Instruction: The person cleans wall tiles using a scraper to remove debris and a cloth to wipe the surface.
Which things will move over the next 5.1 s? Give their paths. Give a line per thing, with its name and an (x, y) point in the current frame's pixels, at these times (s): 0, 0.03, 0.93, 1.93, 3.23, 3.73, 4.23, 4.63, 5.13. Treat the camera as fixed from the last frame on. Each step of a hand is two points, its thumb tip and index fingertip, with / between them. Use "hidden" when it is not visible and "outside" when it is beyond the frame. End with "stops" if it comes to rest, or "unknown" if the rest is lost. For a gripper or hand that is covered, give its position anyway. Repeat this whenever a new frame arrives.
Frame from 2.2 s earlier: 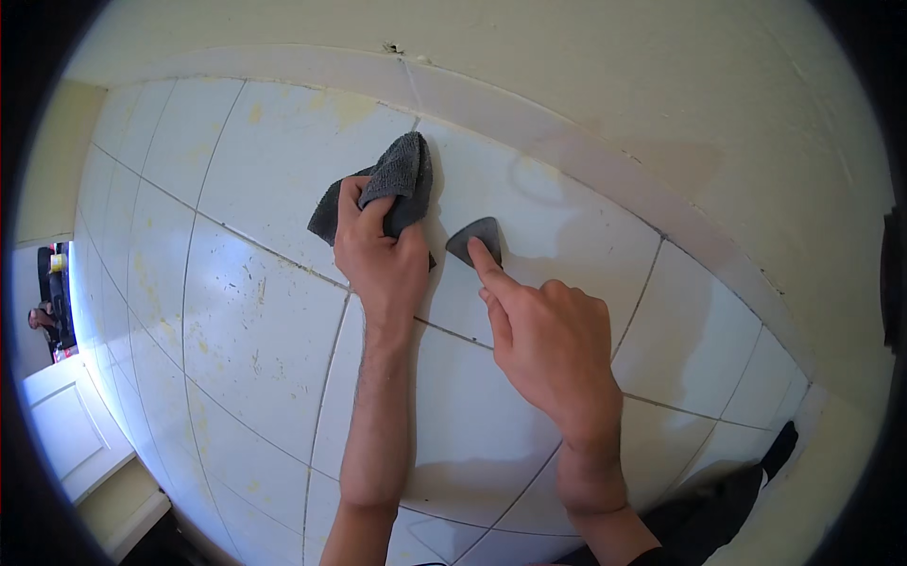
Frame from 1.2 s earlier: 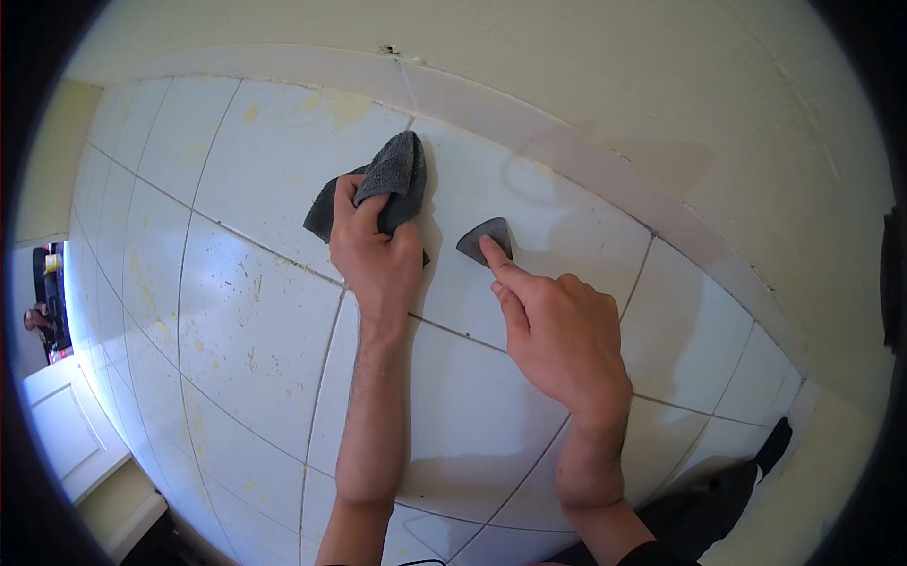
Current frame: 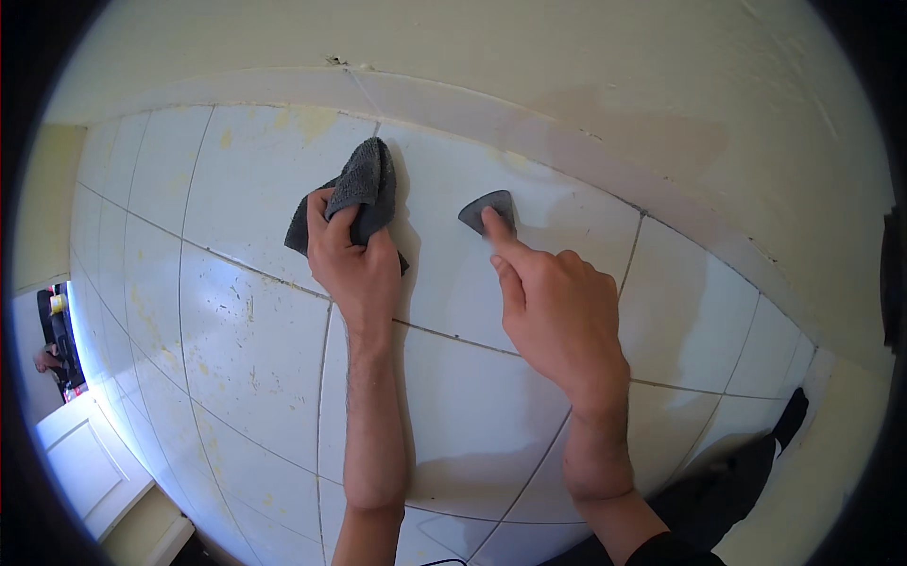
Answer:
metal scraper: (502, 239) (501, 241) (512, 248) (513, 243) (522, 250) (529, 243) (527, 228) (528, 225) (523, 244)
right hand: (510, 273)/(496, 233) (509, 270)/(494, 232) (516, 271)/(501, 235) (522, 265)/(509, 223) (527, 269)/(512, 235) (537, 276)/(521, 239) (531, 255)/(520, 220) (537, 255)/(521, 217) (523, 268)/(514, 223)

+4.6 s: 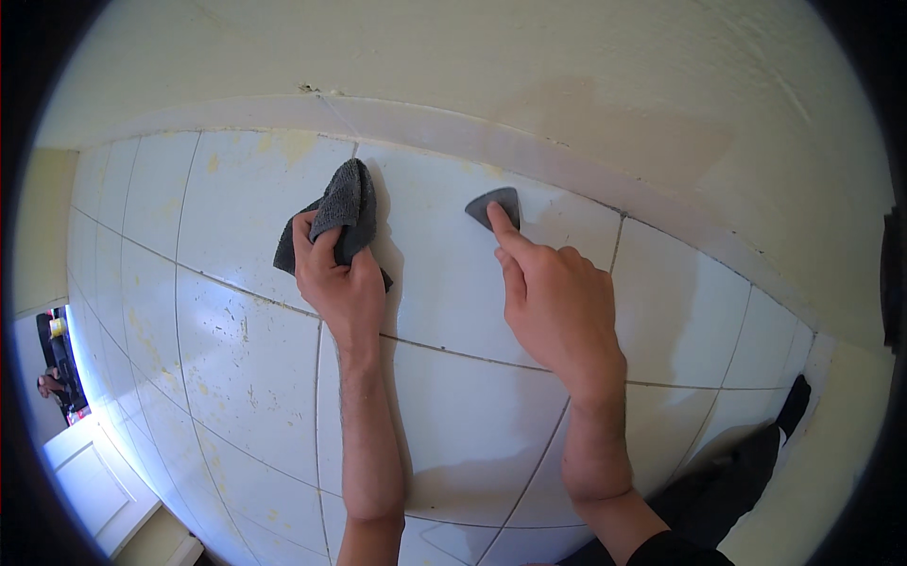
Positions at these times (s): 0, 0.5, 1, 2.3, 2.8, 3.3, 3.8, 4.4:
metal scraper: (507, 235) (503, 253) (498, 237) (484, 255) (483, 250) (477, 242) (478, 263) (477, 258)
right hand: (517, 264)/(501, 227) (505, 278)/(493, 233) (500, 265)/(487, 226) (488, 275)/(478, 228) (486, 279)/(471, 232) (486, 274)/(474, 229) (478, 282)/(466, 238) (478, 282)/(468, 238)

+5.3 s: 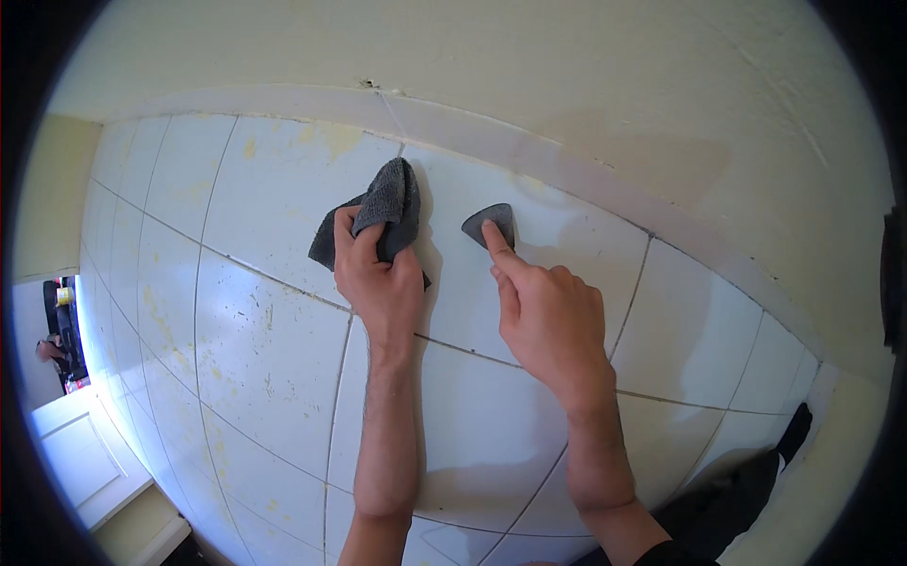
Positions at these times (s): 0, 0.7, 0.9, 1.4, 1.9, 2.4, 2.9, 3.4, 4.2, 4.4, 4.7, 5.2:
metal scraper: (502, 252) (496, 267) (496, 275) (493, 255) (492, 279) (478, 259) (486, 279) (487, 264) (484, 271) (486, 276) (479, 262) (485, 279)
right hand: (508, 288)/(498, 242) (505, 299)/(487, 261) (502, 304)/(485, 269) (500, 288)/(491, 242) (495, 302)/(481, 263) (486, 292)/(472, 248) (488, 298)/(476, 257) (491, 298)/(477, 256) (485, 303)/(474, 252) (488, 306)/(476, 257) (487, 288)/(472, 244) (486, 298)/(473, 256)

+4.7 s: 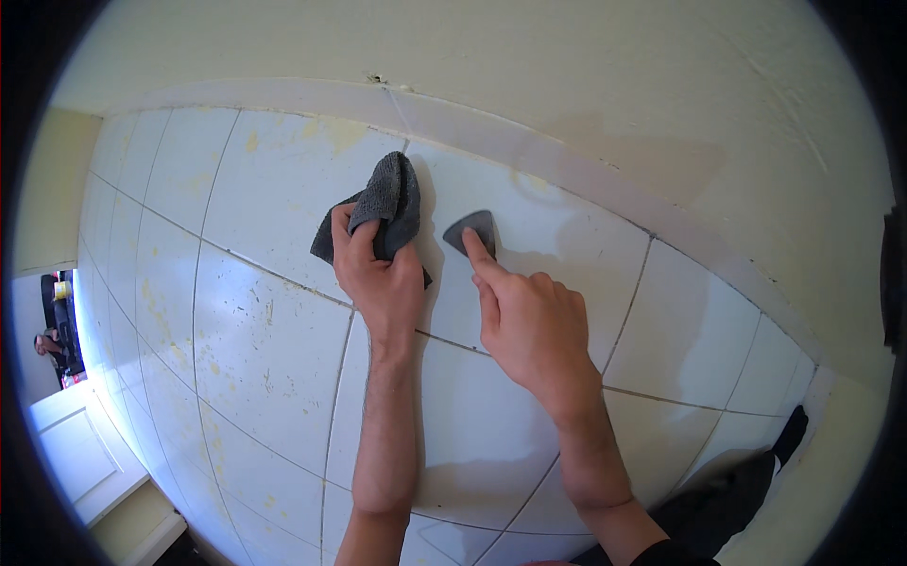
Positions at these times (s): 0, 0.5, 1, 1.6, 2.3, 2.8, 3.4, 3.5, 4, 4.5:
dark gray cloth: (383, 205) (381, 205) (380, 207) (381, 208) (381, 207) (398, 210) (407, 207) (409, 217) (389, 207) (394, 205)
metal scraper: (482, 259) (488, 276) (501, 261) (505, 262) (505, 239) (493, 245) (507, 242) (508, 250) (504, 245) (497, 258)
left hand: (399, 227)/(397, 206) (395, 224)/(391, 206) (392, 226)/(389, 208) (393, 225)/(389, 207) (395, 225)/(391, 207) (410, 239)/(413, 211) (414, 229)/(422, 202) (417, 237)/(422, 208) (391, 232)/(391, 194) (400, 234)/(397, 194)
right hand: (489, 285)/(476, 241) (488, 295)/(476, 252) (499, 295)/(490, 250) (506, 294)/(495, 249) (504, 271)/(497, 225) (496, 271)/(484, 222) (503, 260)/(486, 210) (499, 266)/(484, 216) (496, 257)/(497, 203) (491, 270)/(489, 217)

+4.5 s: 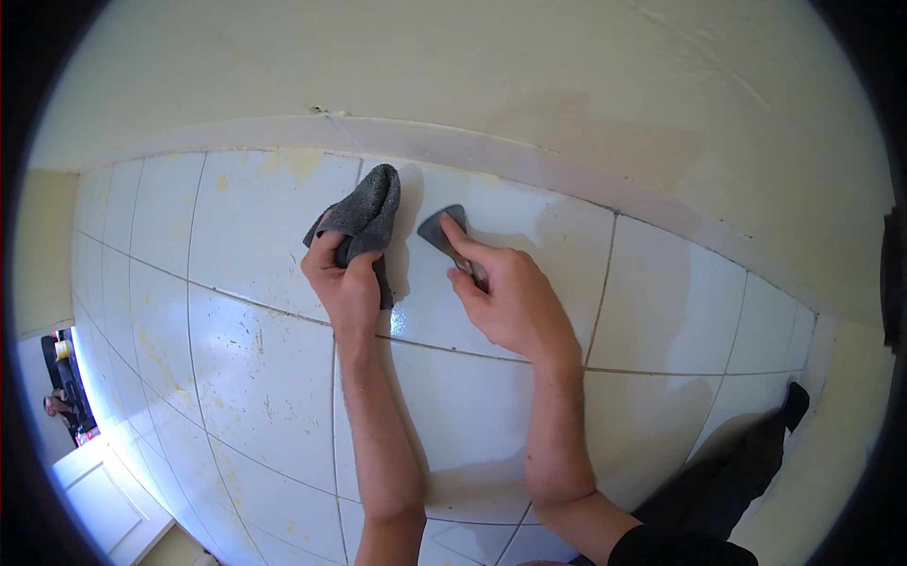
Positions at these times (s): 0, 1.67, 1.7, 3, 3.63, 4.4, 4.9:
dark gray cloth: (359, 224) (355, 215) (356, 215) (358, 217) (366, 212) stops
metal scraper: (462, 259) (446, 259) (446, 258) (435, 281) (431, 290) stops
left hand: (368, 250)/(360, 212) (367, 238)/(355, 211) (367, 237)/(354, 211) (369, 239)/(365, 215) (374, 234)/(371, 208) (377, 229)/(373, 202) (378, 230)/(375, 200)
right hand: (458, 271)/(449, 220) (435, 270)/(433, 226) (435, 269)/(433, 224) (429, 317)/(428, 243) (469, 444)/(482, 417) outside outside

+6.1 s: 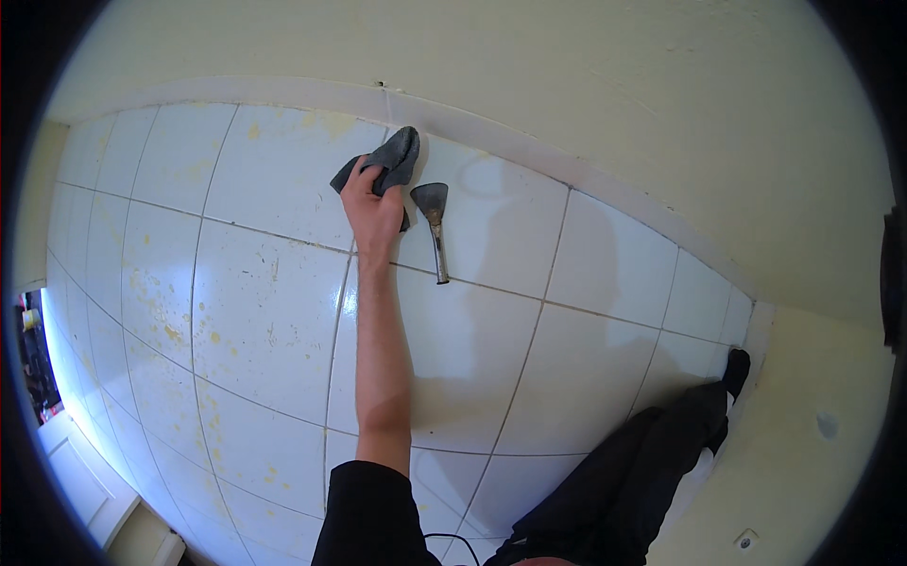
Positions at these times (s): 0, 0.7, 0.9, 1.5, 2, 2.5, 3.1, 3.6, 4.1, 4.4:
dark gray cloth: (385, 166) (392, 165) (383, 169) (385, 164) (475, 191) (323, 179) (347, 172) (358, 175) (353, 177) (349, 176)
metal scraper: (435, 228) (435, 228) (435, 228) (462, 218) (588, 223) (575, 217) (574, 208) (593, 234) (538, 218) (564, 217)
left hand: (392, 181)/(394, 161) (397, 181)/(398, 161) (388, 185)/(389, 165) (392, 180)/(391, 162) (478, 222)/(483, 208) (337, 195)/(327, 178) (365, 182)/(348, 167) (371, 196)/(360, 166) (361, 194)/(349, 162) (353, 191)/(344, 162)
right hand: outside (590, 544)/(606, 539) (512, 339)/(517, 340) (453, 233)/(457, 205) (590, 238)/(592, 212) (576, 238)/(574, 216) (576, 228)/(575, 226) (593, 252)/(579, 220) (536, 236)/(527, 203) (556, 228)/(555, 200)

